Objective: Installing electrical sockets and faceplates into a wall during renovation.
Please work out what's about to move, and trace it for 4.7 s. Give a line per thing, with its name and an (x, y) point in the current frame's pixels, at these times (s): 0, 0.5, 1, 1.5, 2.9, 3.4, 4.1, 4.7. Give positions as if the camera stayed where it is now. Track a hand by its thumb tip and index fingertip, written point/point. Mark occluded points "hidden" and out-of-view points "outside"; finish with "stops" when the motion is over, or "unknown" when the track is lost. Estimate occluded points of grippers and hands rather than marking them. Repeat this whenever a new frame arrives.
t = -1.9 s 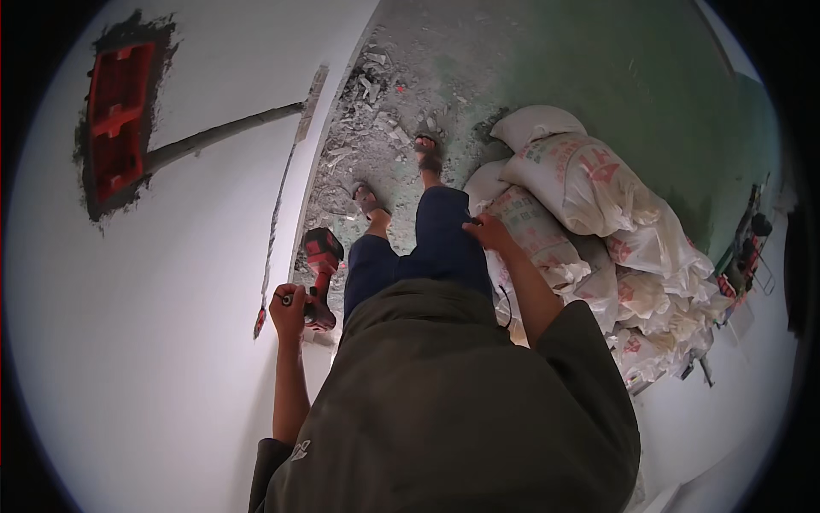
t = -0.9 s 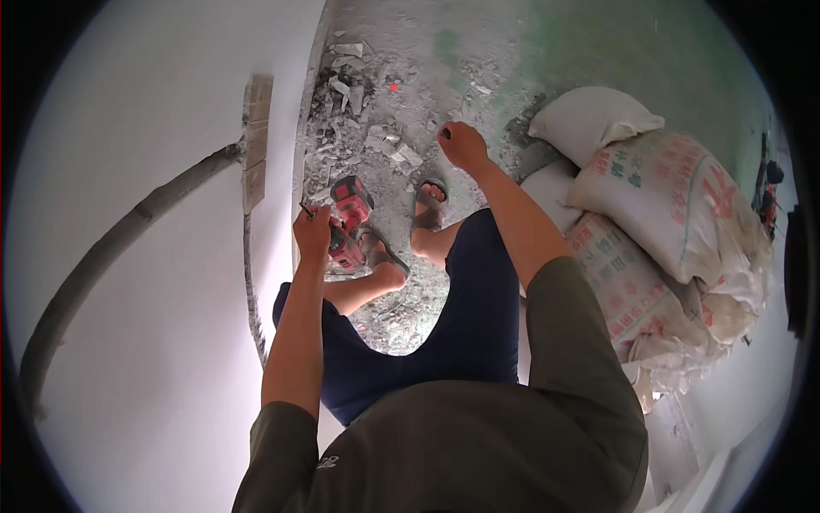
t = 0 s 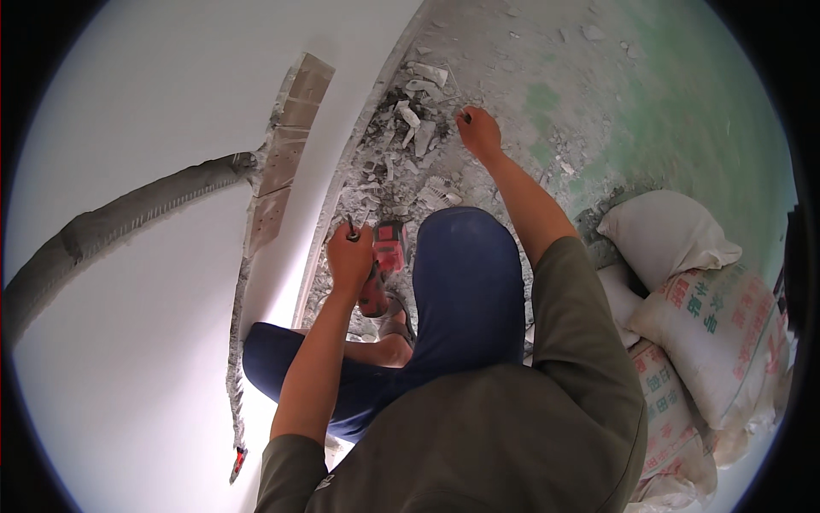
red and black cordless drill: (381, 269) (374, 274) (372, 275) (370, 277) (369, 278) (372, 278) (375, 277) (365, 278)
yellow-handled screwdriver: (466, 118) (466, 93) (471, 138) (486, 106) (482, 110) (465, 116) (508, 128) (539, 128)
white square faceplate with round hole: hidden hidden hidden hidden (456, 96) (456, 95) (468, 109) (493, 103)
left hand: (366, 227)/(362, 239) (361, 231)/(359, 245) (357, 231)/(356, 244) (354, 232)/(354, 243) (355, 231)/(357, 244) (357, 230)/(357, 243) (359, 228)/(359, 239) (351, 221)/(351, 233)
right hand: (458, 116)/(460, 116) (456, 96)/(458, 96) (463, 138)/(472, 126) (487, 109)/(494, 107) (484, 119)/(483, 109) (469, 121)/(463, 114) (490, 117)/(489, 121) (507, 123)/(508, 124)

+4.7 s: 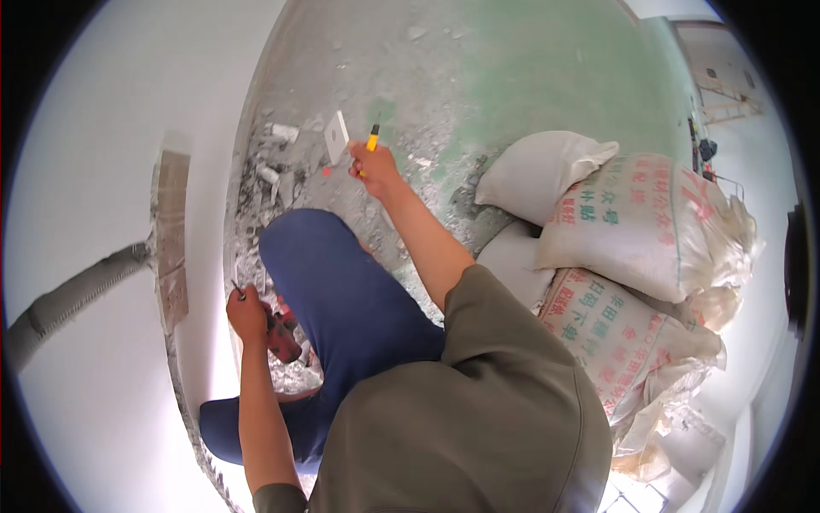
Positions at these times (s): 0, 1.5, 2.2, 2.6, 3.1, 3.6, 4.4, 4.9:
red and black cordless drill: (279, 333) (282, 305) (286, 315) (284, 369) (291, 336) (303, 308) stops
yellow-handled screwdriver: (373, 139) outside (328, 172) (266, 306) (249, 265) (162, 291) (184, 267) (200, 252)
white square faceplate with round hole: (337, 136) outside outside stops
left hand: (247, 288)/(252, 298) (251, 258)/(255, 271) (269, 264)/(269, 272) (244, 300)/(252, 281) (247, 265)/(260, 266) (322, 261)/(320, 260) (299, 256)/(296, 257) (312, 258)/(306, 256)
right hand: (343, 147)/(345, 148) outside (330, 190)/(327, 172) (270, 312)/(263, 300) (256, 271)/(250, 254) (173, 290)/(167, 277) (172, 288)/(174, 284) (214, 263)/(217, 241)

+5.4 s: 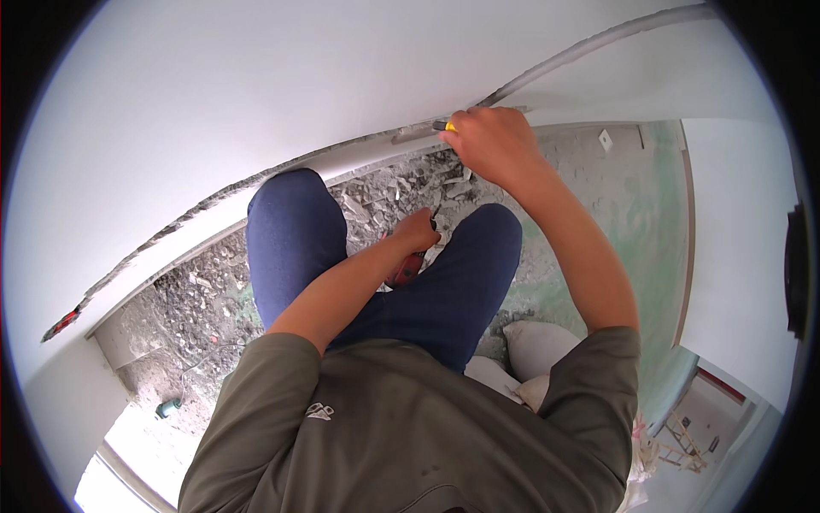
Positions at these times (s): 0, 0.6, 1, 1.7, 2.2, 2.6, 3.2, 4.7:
yellow-handled screwdriver: (446, 126) (431, 128) (443, 143) (464, 172) (492, 141) (483, 122) (497, 117) hidden
left hand: (439, 237)/(427, 218) (430, 145)/(460, 142) (419, 116)/(468, 111) (475, 165)/(501, 173) (488, 141)/(507, 148) (480, 127)/(504, 132) (489, 153)/(509, 156) (505, 96)/(536, 101)
right hand: (446, 134)/(468, 138) (432, 141)/(452, 141) (449, 140)/(452, 138) (485, 194)/(491, 189) (500, 151)/(501, 146) (495, 132)/(502, 132) (498, 129)/(513, 132) (513, 117)/(518, 122)

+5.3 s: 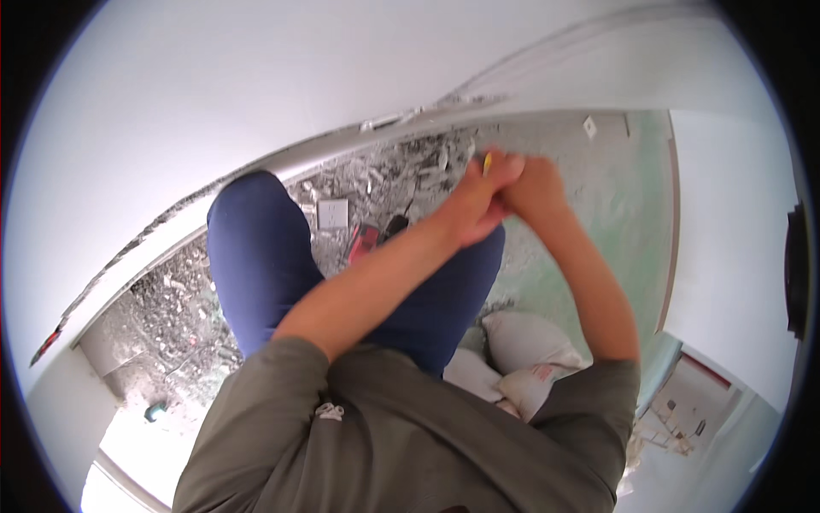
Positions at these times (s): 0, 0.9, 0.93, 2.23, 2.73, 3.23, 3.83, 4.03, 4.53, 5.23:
yellow-handled screwdriver: (486, 162) (480, 131) (479, 130) (476, 116) hidden hidden (500, 173) (506, 151) (485, 110) (499, 109)
left hand: (503, 164)/(512, 160) (504, 139)/(500, 133) (504, 137)/(498, 131) (475, 118)/(503, 128) (473, 91)/(512, 99) (473, 88)/(506, 88) (523, 180)/(518, 174) (507, 154)/(514, 163) (497, 116)/(515, 128) (498, 125)/(517, 124)
right hand: (487, 175)/(495, 176) (479, 147)/(481, 138) (477, 145)/(481, 134) (482, 128)/(492, 123) (480, 114)/(486, 117) (471, 107)/(479, 110) (502, 182)/(507, 171) (501, 161)/(501, 160) (497, 138)/(507, 131) (505, 123)/(516, 123)

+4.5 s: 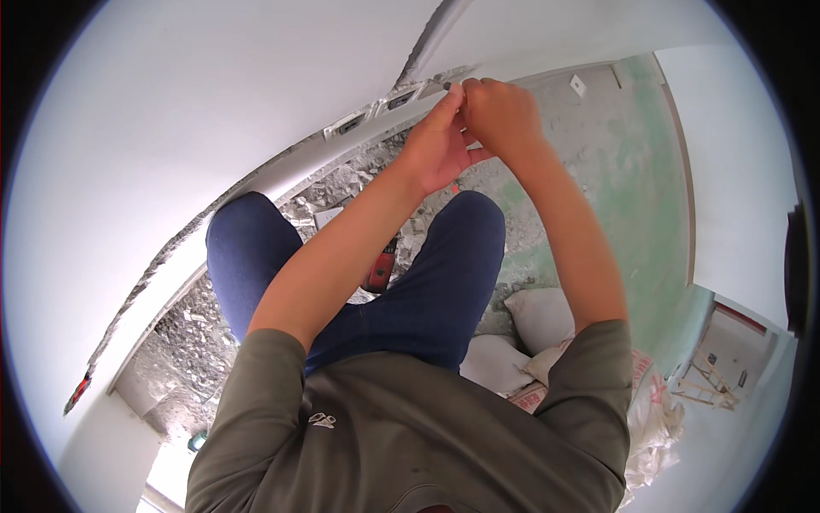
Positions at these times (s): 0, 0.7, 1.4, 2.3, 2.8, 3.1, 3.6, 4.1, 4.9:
yellow-handled screwdriver: (450, 86) (463, 82) (444, 80) (482, 188) (466, 84) (457, 82) (451, 82) (467, 96) (490, 119)
left hand: (459, 88)/(483, 97) (461, 97)/(483, 93) (446, 93)/(475, 83) (501, 171)/(510, 163) (495, 84)/(494, 78) (478, 80)/(492, 74) (467, 81)/(488, 74) (432, 65)/(477, 57) (529, 123)/(529, 121)
right hand: (469, 112)/(478, 102) (473, 94)/(485, 92) (466, 102)/(471, 98) (495, 187)/(498, 179) (477, 94)/(486, 95) (469, 91)/(473, 92) (461, 90)/(465, 90) (446, 84)/(456, 85) (507, 134)/(509, 121)

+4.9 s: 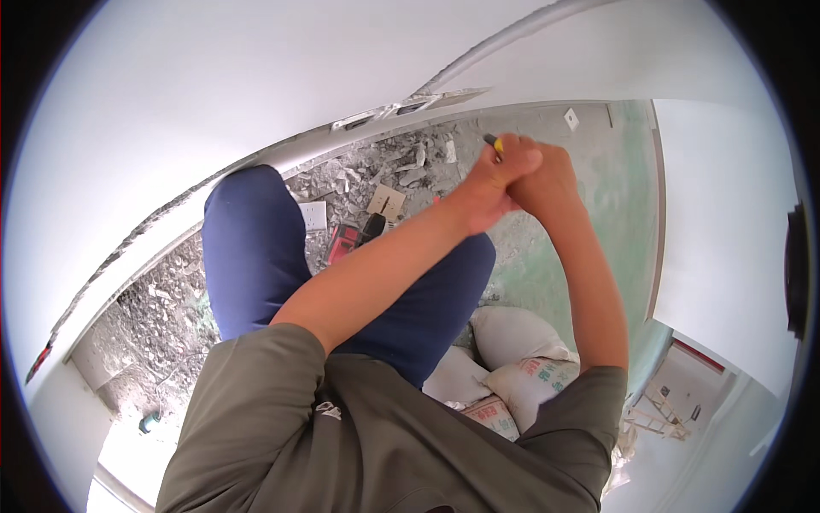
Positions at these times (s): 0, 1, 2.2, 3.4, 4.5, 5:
yellow-handled screwdriver: (496, 145) hidden hidden (431, 156) (416, 142) (416, 122)
left hand: (536, 158)/(532, 154) (474, 89)/(508, 96) (463, 83)/(498, 90) (439, 144)/(434, 146) (431, 126)/(427, 129) (419, 132)/(411, 137)
right hand: (508, 162)/(512, 150) (475, 111)/(481, 111) (461, 103)/(469, 107) (440, 144)/(429, 156) (432, 108)/(411, 109) (431, 98)/(424, 102)

